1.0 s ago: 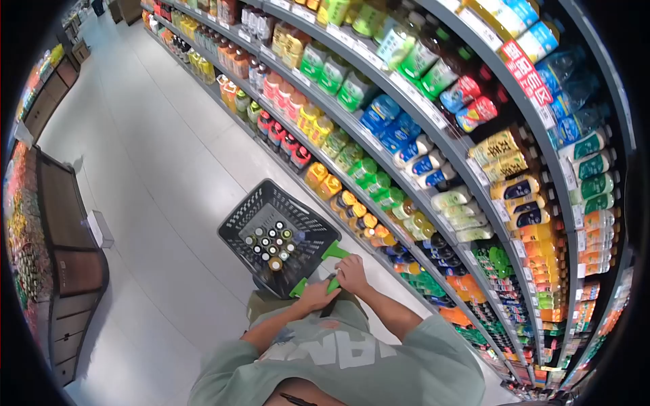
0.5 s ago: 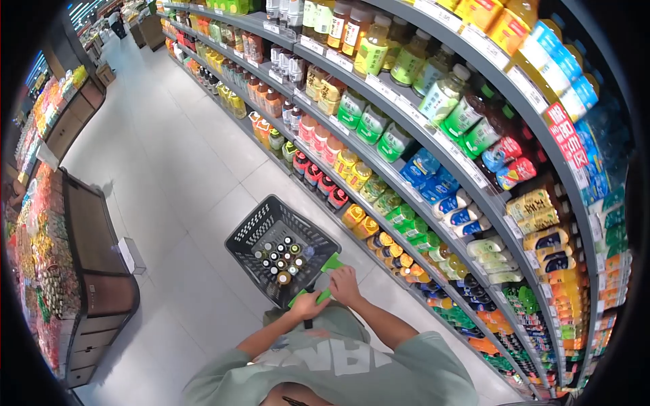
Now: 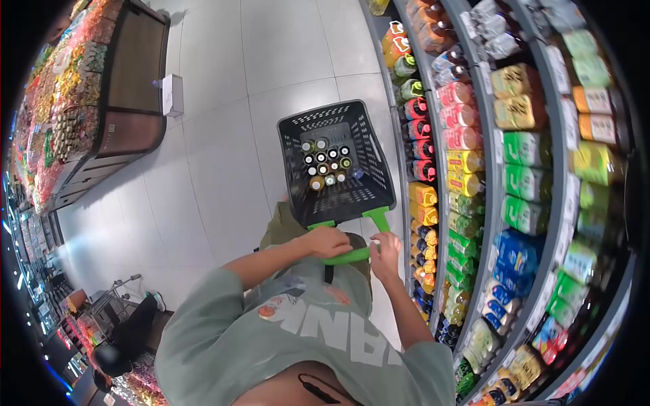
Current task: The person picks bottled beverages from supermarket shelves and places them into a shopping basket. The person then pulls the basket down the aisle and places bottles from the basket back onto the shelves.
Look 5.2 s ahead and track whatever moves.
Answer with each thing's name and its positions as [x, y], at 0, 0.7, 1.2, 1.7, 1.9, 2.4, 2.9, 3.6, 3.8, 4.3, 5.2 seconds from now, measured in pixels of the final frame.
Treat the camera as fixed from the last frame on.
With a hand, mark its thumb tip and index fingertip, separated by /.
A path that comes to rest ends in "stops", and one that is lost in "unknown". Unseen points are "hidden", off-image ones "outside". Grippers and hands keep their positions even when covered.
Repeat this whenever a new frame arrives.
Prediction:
black wheeled shopping basket with green handle: [334, 167] [335, 156] [335, 156] [335, 156] [335, 156] [335, 156] [335, 156] [335, 156] [335, 156] [335, 156] [328, 146]
tea bottle with yellow-green label: [307, 148] [310, 178] [306, 157] [280, 154] [312, 190] [380, 262] [577, 216] [594, 197] [590, 191] [590, 197] [599, 205]
tea bottle with pale blue label: [321, 146] [334, 177] [343, 161] [445, 273] [408, 293] [402, 298] [516, 289] [584, 230] [583, 219] [586, 227] [593, 240]
left hand: [348, 249]/[344, 247] [310, 142]/[307, 141] [303, 143]/[298, 137] [238, 203]/[285, 167] [349, 230]/[386, 250] [459, 315]/[456, 314] unknown
right hand: [372, 245]/[374, 239] [314, 137]/[321, 134] [339, 133]/[344, 123] [527, 345]/[520, 331] [490, 343]/[481, 325] [465, 346]/[464, 333] [536, 364]/[555, 362] [611, 257]/[620, 265] [613, 245]/[614, 248] [617, 247]/[626, 236] [410, 291]/[407, 299]

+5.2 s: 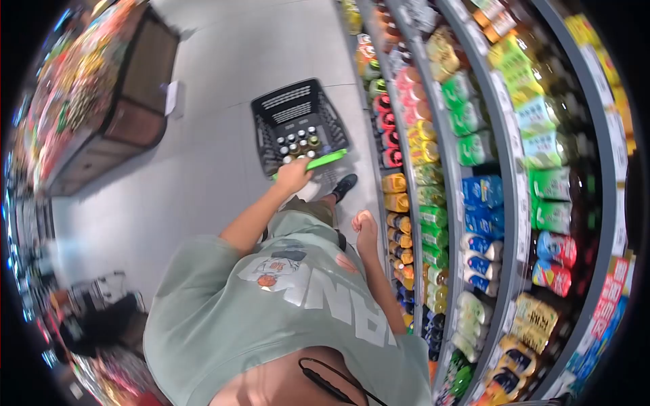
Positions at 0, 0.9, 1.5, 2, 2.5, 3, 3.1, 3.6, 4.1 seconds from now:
black wheeled shopping basket with green handle: [299, 129] [287, 109] [282, 76] [281, 54] [281, 37] [287, 22] [286, 19] [286, 22] [284, 10]
dark drink bottle with white label: [312, 131] [312, 131] [312, 131] [312, 131] [312, 131] [312, 131] [312, 131] [300, 33] outside
left hand: [312, 173]/[308, 163] [288, 144]/[286, 136] [262, 90]/[263, 84] [262, 59]/[266, 53] [257, 34]/[260, 30] [257, 13]/[263, 8] [260, 7]/[266, 1] [266, 4]/[269, 3] outside
right hand: [359, 217]/[358, 226] [301, 105]/[302, 119] [264, 87]/[268, 85] [266, 51]/[267, 48] [266, 21]/[267, 21] outside [289, 1]/[290, 2] [297, 35]/[301, 33] outside

